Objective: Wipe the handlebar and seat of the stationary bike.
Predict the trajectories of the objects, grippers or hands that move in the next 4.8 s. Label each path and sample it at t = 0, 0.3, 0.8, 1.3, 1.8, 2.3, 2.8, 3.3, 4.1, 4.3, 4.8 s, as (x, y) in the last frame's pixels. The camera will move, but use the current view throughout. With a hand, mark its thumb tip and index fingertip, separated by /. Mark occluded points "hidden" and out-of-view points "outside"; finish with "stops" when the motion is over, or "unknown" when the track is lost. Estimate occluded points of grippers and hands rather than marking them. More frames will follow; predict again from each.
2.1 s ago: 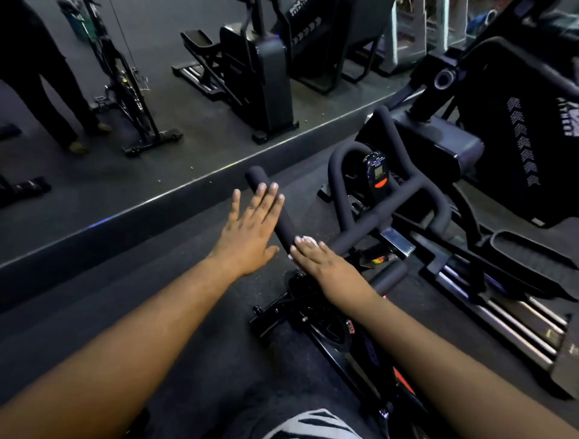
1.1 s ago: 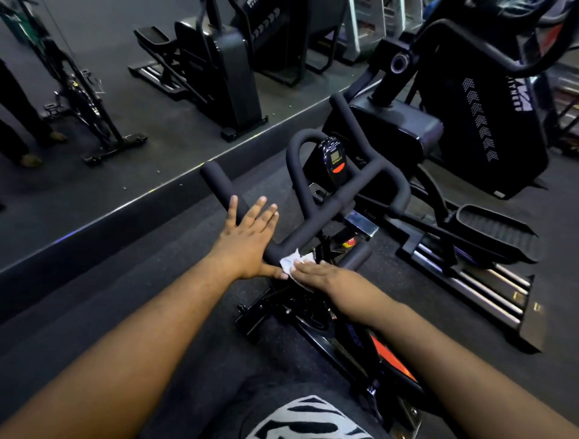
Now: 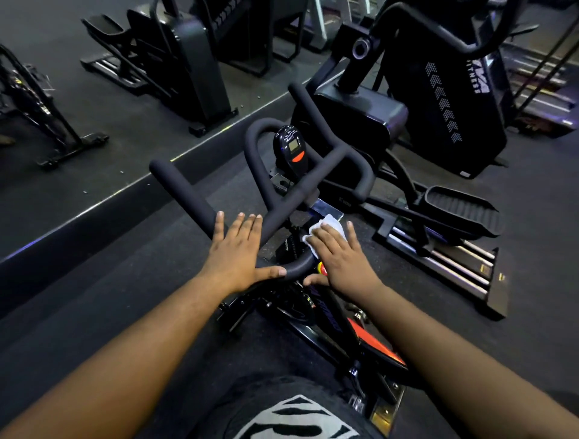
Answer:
white cleaning wipe: (325, 231) (313, 248) (311, 244) (301, 244) (312, 237) (321, 231) (318, 206) (300, 187) (263, 137) (251, 146) (258, 163)
left hand: (287, 268)/(257, 212) (287, 268)/(256, 212) (287, 270)/(257, 212) (271, 274)/(251, 221) (270, 276)/(251, 221) (273, 273)/(250, 219) (296, 237)/(255, 201) (291, 236)/(253, 199) (285, 235)/(254, 197) stops
right hand: (303, 278)/(313, 241) (304, 284)/(305, 253) (301, 293)/(302, 250) (275, 306)/(289, 263) (287, 284)/(307, 253) (321, 262)/(306, 238) (330, 219)/(309, 202) (318, 209)/(294, 188) (289, 169)/(260, 133) (258, 169)/(244, 157) (279, 183)/(256, 161)

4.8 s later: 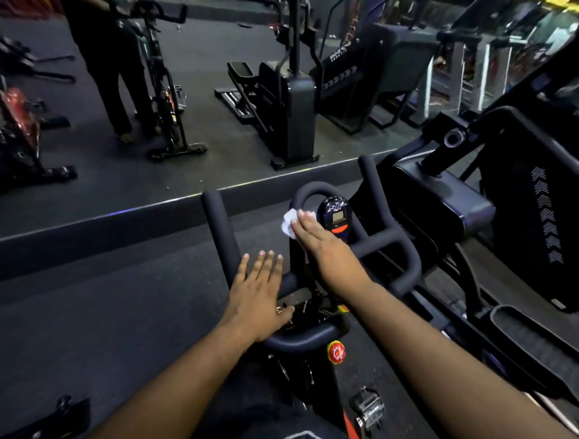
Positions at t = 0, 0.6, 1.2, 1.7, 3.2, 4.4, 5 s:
white cleaning wipe: (296, 223) (336, 207) (343, 198) (336, 212) (333, 160) (350, 211) (375, 237)
left hand: (295, 303)/(277, 252) (309, 292)/(284, 237) (313, 286)/(283, 229) (314, 284)/(282, 227) (335, 257)/(301, 208) (330, 256)/(302, 212) (329, 267)/(317, 221)
right hand: (309, 249)/(294, 220) (360, 243)/(343, 206) (315, 237)/(336, 197) (316, 245)/(329, 211) (346, 188)/(332, 160) (365, 234)/(347, 208) (387, 261)/(375, 232)

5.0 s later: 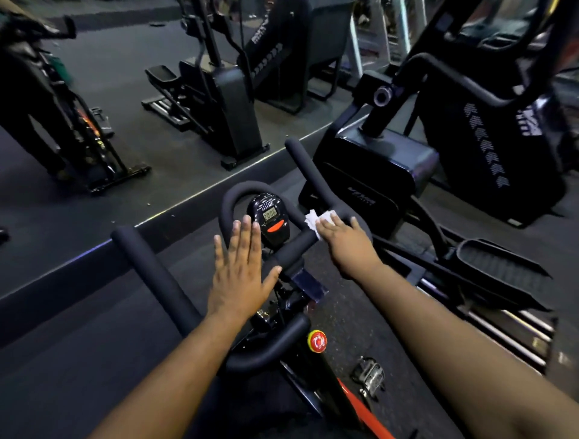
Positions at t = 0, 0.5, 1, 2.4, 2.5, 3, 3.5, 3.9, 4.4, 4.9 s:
white cleaning wipe: (318, 222) (335, 197) (339, 196) (350, 252) (350, 254) (349, 264) (352, 260) (376, 236) (365, 237) (345, 206)
left hand: (276, 268)/(250, 225) (309, 268)/(307, 222) (319, 250)/(310, 211) (334, 244)/(328, 202) stops
right hand: (336, 242)/(318, 217) (352, 215)/(338, 195) (346, 217)/(330, 198) (355, 250)/(354, 254) (346, 251)/(351, 259) (340, 262)/(346, 265) (345, 271)/(345, 260) (365, 237)/(373, 238) (364, 243)/(361, 228) (345, 214)/(346, 196)

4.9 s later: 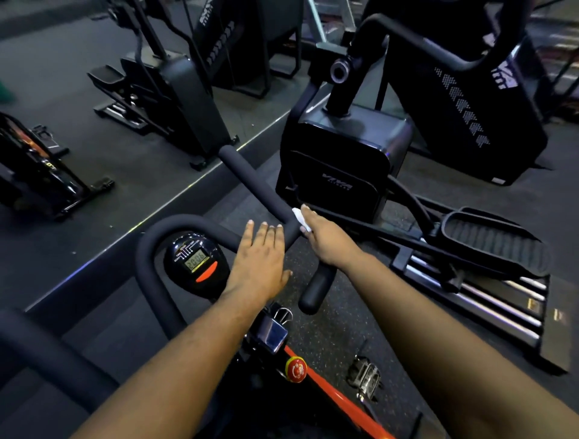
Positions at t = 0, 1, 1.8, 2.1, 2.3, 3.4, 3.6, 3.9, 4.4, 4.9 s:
white cleaning wipe: (301, 219) (255, 189) (265, 202) (244, 169) (238, 169) (241, 179) (264, 205) (282, 219) (313, 253) (331, 367)
left hand: (293, 266)/(279, 220) (291, 261)/(276, 217) (292, 261)/(278, 216) (292, 262)/(278, 216) (293, 262)/(278, 217) (297, 264)/(278, 216) (299, 263)/(277, 215) (299, 265)/(279, 218) (309, 264)/(293, 239) (344, 399)/(338, 380)
right hand: (301, 229)/(301, 206) (284, 209)/(260, 195) (292, 216)/(269, 206) (270, 188)/(249, 167) (258, 197)/(244, 169) (264, 198)/(251, 181) (284, 221)/(277, 208) (303, 232)/(298, 227) (329, 272)/(325, 258) (314, 407)/(325, 367)

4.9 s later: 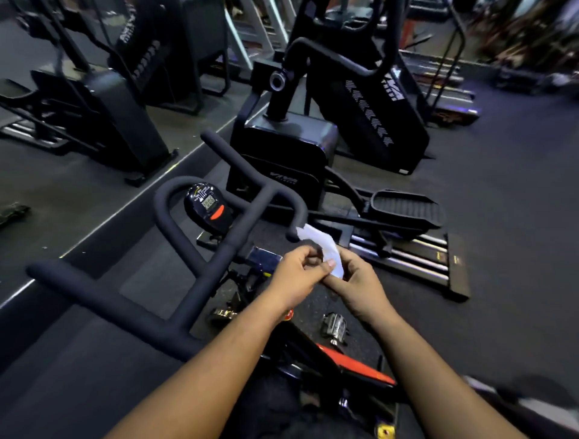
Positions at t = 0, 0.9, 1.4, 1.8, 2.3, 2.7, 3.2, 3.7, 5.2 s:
white cleaning wipe: (323, 248) (369, 326) (388, 345) (377, 352) (338, 376) (318, 387) (316, 362) (312, 361) (283, 302)
left hand: (335, 262)/(327, 260) (357, 325)/(363, 325) (368, 342)/(376, 342) (367, 354)/(349, 331) (323, 363)/(313, 329) (304, 369)/(305, 350) (300, 356)/(295, 348) (292, 363)/(293, 353) (277, 310)/(281, 312)
right hand: (318, 274)/(319, 249) (372, 337)/(377, 337) (401, 331)/(405, 335) (386, 343)/(387, 325) (356, 360)/(366, 318) (338, 366)/(331, 351) (328, 344)/(329, 347) (318, 361)/(315, 353) (286, 315)/(281, 298)

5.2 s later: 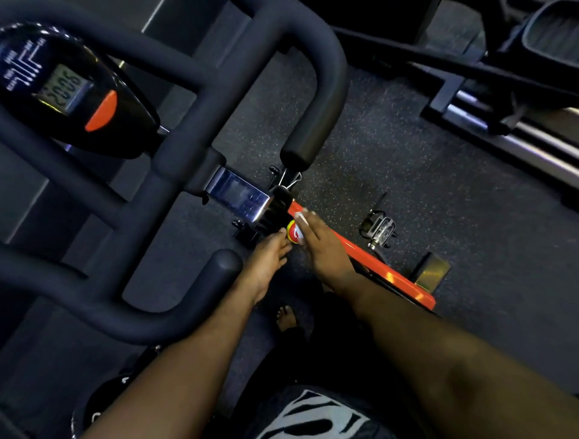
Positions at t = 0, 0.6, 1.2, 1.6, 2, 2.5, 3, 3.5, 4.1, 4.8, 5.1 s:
white cleaning wipe: (299, 220) (299, 218) (297, 228) (295, 223) (308, 270) (322, 361) (399, 397) (444, 364) (437, 321) (439, 321) (441, 316)
left hand: (286, 233)/(295, 232) (280, 227)/(288, 227) (279, 227)/(288, 234) (283, 227)/(295, 235) (306, 266)/(320, 274) (312, 346)/(323, 354) (380, 376)/(379, 381) (409, 352)/(411, 354) (408, 314)/(409, 313) (404, 316)/(405, 315) (407, 315)/(409, 312)
right hand: (300, 238)/(297, 214) (296, 246)/(277, 223) (292, 237)/(296, 212) (305, 242)/(296, 212) (308, 281)/(315, 251) (326, 358)/(360, 336) (408, 405)/(406, 388) (448, 373)/(445, 360) (421, 337)/(428, 315) (425, 338)/(425, 313) (426, 333)/(423, 317)

